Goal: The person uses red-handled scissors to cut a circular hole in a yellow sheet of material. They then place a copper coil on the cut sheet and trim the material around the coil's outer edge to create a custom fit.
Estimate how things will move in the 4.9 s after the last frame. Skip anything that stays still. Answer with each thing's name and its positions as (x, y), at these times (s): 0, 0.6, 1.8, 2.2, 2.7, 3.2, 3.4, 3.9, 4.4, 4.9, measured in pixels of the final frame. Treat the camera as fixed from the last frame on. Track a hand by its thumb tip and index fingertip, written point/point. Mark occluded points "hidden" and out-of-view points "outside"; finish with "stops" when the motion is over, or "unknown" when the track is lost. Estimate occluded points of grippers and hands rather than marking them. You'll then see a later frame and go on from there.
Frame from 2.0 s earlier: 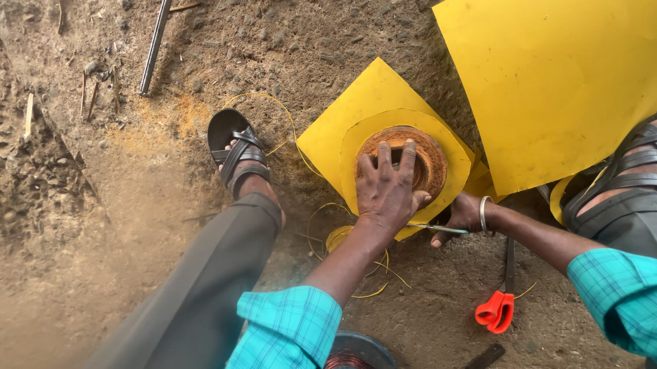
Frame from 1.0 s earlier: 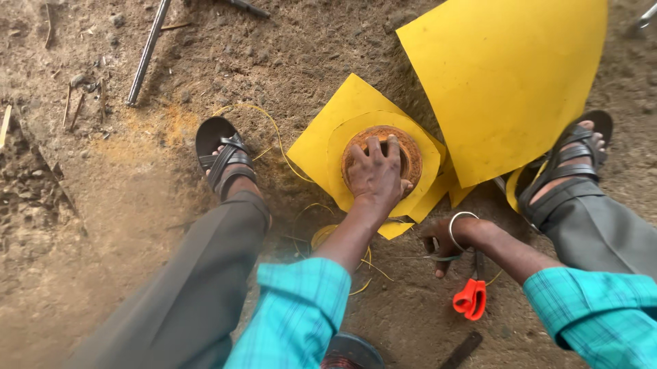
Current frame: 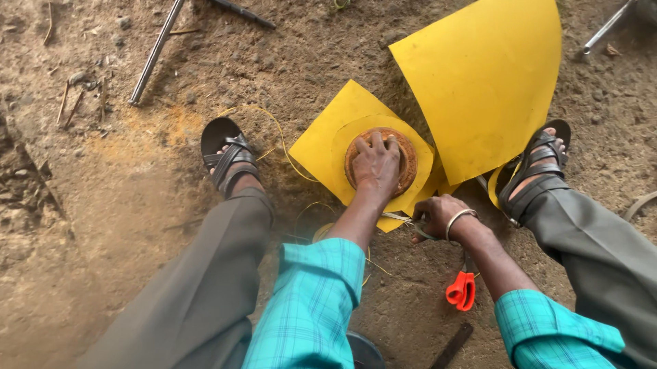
green-handled scissors: (413, 224) (411, 224) (368, 223) (366, 222) (361, 219) (355, 215) (356, 216) (356, 240) (429, 234) (424, 239)
left hand: (388, 169)/(390, 136) (385, 166)/(390, 138) (367, 162)/(392, 137) (364, 159)/(391, 137) (365, 159)/(389, 137) (364, 165)/(389, 138) (364, 163)/(389, 138) (369, 169)/(390, 134) (392, 175)/(396, 123) (389, 168)/(396, 121)
right hand: (415, 241)/(421, 219) (412, 243)/(417, 223) (351, 231)/(350, 223) (350, 233)/(351, 220) (341, 225)/(340, 221) (335, 220)/(339, 225) (338, 221)/(340, 225) (345, 254)/(344, 244) (414, 242)/(423, 240) (403, 243)/(423, 242)

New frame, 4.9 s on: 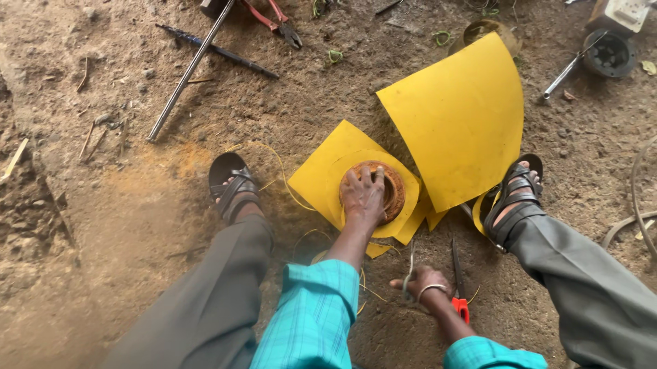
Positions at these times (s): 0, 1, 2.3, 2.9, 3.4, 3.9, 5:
green-handled scissors: (410, 277) (410, 261) stops
rusty round metal hub: (375, 192) (375, 192) (376, 191) (391, 204) (396, 206) (392, 207) (401, 203)
yellow ring-shaped gasket: (374, 155) (374, 155) (374, 152) (397, 170) (400, 170) (395, 171) (403, 166)
left hand: (374, 209)/(379, 168) (382, 216)/(377, 169) (359, 200)/(347, 192) (362, 207)/(348, 188) (369, 206)/(350, 185) (351, 216)/(350, 206) (367, 211)/(358, 195)
right hand: (392, 285)/(413, 285) (416, 229)/(421, 232) (394, 202)/(411, 177) (396, 218)/(414, 194) (391, 215)/(412, 186) (398, 221)/(416, 197) (407, 217)/(421, 201)

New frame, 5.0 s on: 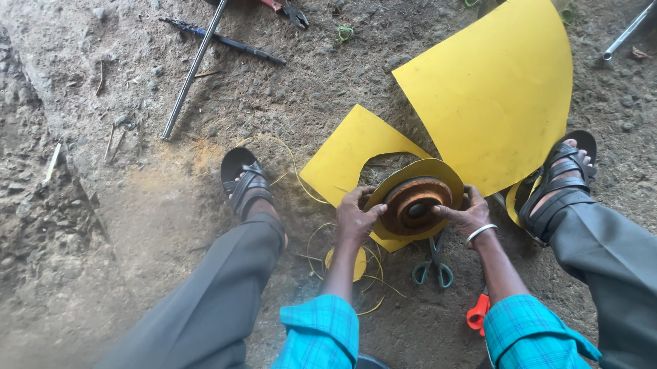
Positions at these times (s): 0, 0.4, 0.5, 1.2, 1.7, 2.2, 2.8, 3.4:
yellow ring-shaped gasket: (416, 168) (418, 161) (418, 162) (418, 158) (430, 161) (435, 161) stops
left hand: (384, 206)/(375, 188) (379, 194)/(376, 186) (378, 193)/(375, 186) (374, 204)/(373, 184) (396, 180)/(391, 167) (403, 173)/(402, 166) (405, 172)/(405, 166) (397, 185)/(391, 175)
right hand: (434, 209)/(454, 188) (438, 203)/(451, 190) (439, 202)/(451, 191) (441, 203)/(450, 198) (446, 185)/(448, 176) (442, 181)/(441, 175) (441, 174)/(437, 168) (450, 188)/(454, 180)

